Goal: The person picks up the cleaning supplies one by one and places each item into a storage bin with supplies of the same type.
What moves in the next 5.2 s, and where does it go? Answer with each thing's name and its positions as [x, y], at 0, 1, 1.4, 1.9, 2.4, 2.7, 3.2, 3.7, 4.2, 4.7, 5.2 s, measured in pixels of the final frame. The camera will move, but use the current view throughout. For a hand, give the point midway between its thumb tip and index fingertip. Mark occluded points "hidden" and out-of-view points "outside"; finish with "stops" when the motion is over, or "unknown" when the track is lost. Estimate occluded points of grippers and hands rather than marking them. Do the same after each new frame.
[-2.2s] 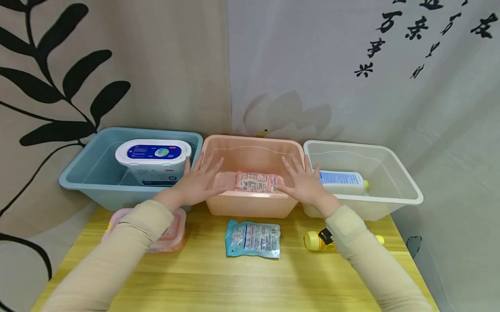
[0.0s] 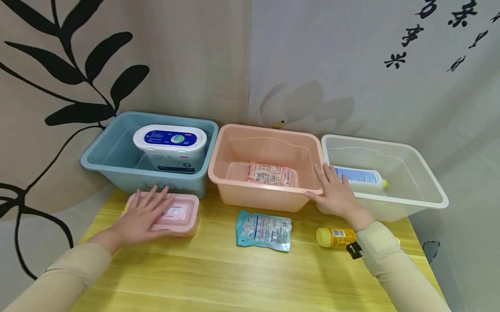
pink lidded plastic box: [163, 213] [163, 213] [163, 212] [162, 214] [162, 213] [164, 213] [155, 207] [145, 198] [140, 178] [142, 150] [152, 146]
left hand: [170, 213] [172, 215] [169, 218] [169, 219] [169, 219] [169, 219] [162, 213] [155, 206] [151, 187] [153, 158] [162, 153]

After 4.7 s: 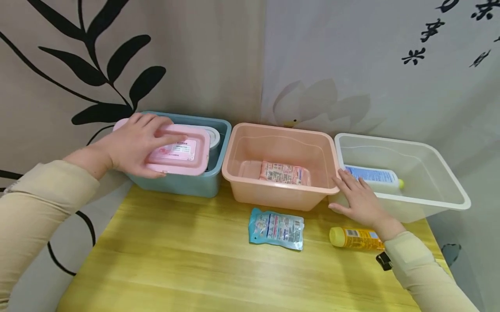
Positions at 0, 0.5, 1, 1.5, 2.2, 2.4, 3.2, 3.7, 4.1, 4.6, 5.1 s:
pink lidded plastic box: [161, 147] [170, 144] [176, 145] [182, 151] [185, 153] [185, 154] [185, 162] stops
left hand: [170, 156] [179, 151] [185, 153] [190, 157] [192, 159] [191, 160] [193, 159] [217, 159] [227, 166] [234, 168] [234, 172]

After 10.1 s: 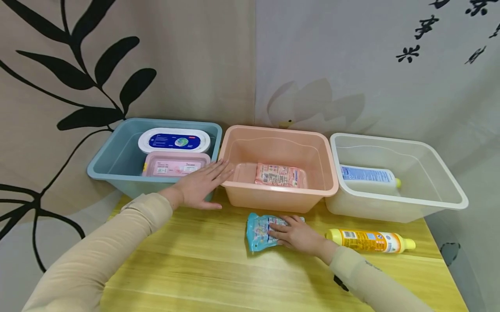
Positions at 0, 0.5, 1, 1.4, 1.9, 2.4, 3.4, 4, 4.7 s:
blue refill pouch: [274, 231] [276, 231] [279, 226] [283, 217] [287, 197] [287, 171] [280, 167] [278, 168] [275, 183]
right hand: [267, 238] [270, 238] [274, 233] [278, 226] [283, 206] [281, 179] [273, 173] [270, 172] [280, 167]

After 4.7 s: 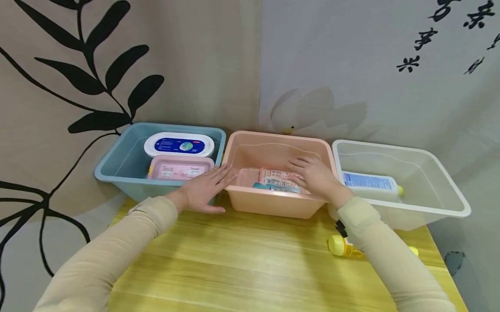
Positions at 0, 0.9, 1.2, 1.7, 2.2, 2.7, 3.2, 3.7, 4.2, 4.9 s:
right hand: [282, 171] [316, 183] [334, 193] [368, 215] [377, 236] [375, 244] [371, 245] [370, 245] [372, 249] [382, 250]

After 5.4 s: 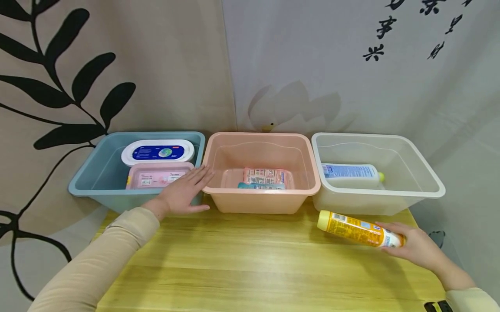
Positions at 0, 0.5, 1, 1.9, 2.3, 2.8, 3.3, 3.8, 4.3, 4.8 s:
yellow detergent bottle: [365, 232] [372, 226] [377, 215] [378, 188] [377, 177] [367, 166] [359, 167] [355, 170] [351, 166] [352, 162]
right hand: [373, 236] [381, 229] [389, 218] [390, 192] [388, 180] [377, 169] [363, 168] [357, 170] [355, 165] unknown

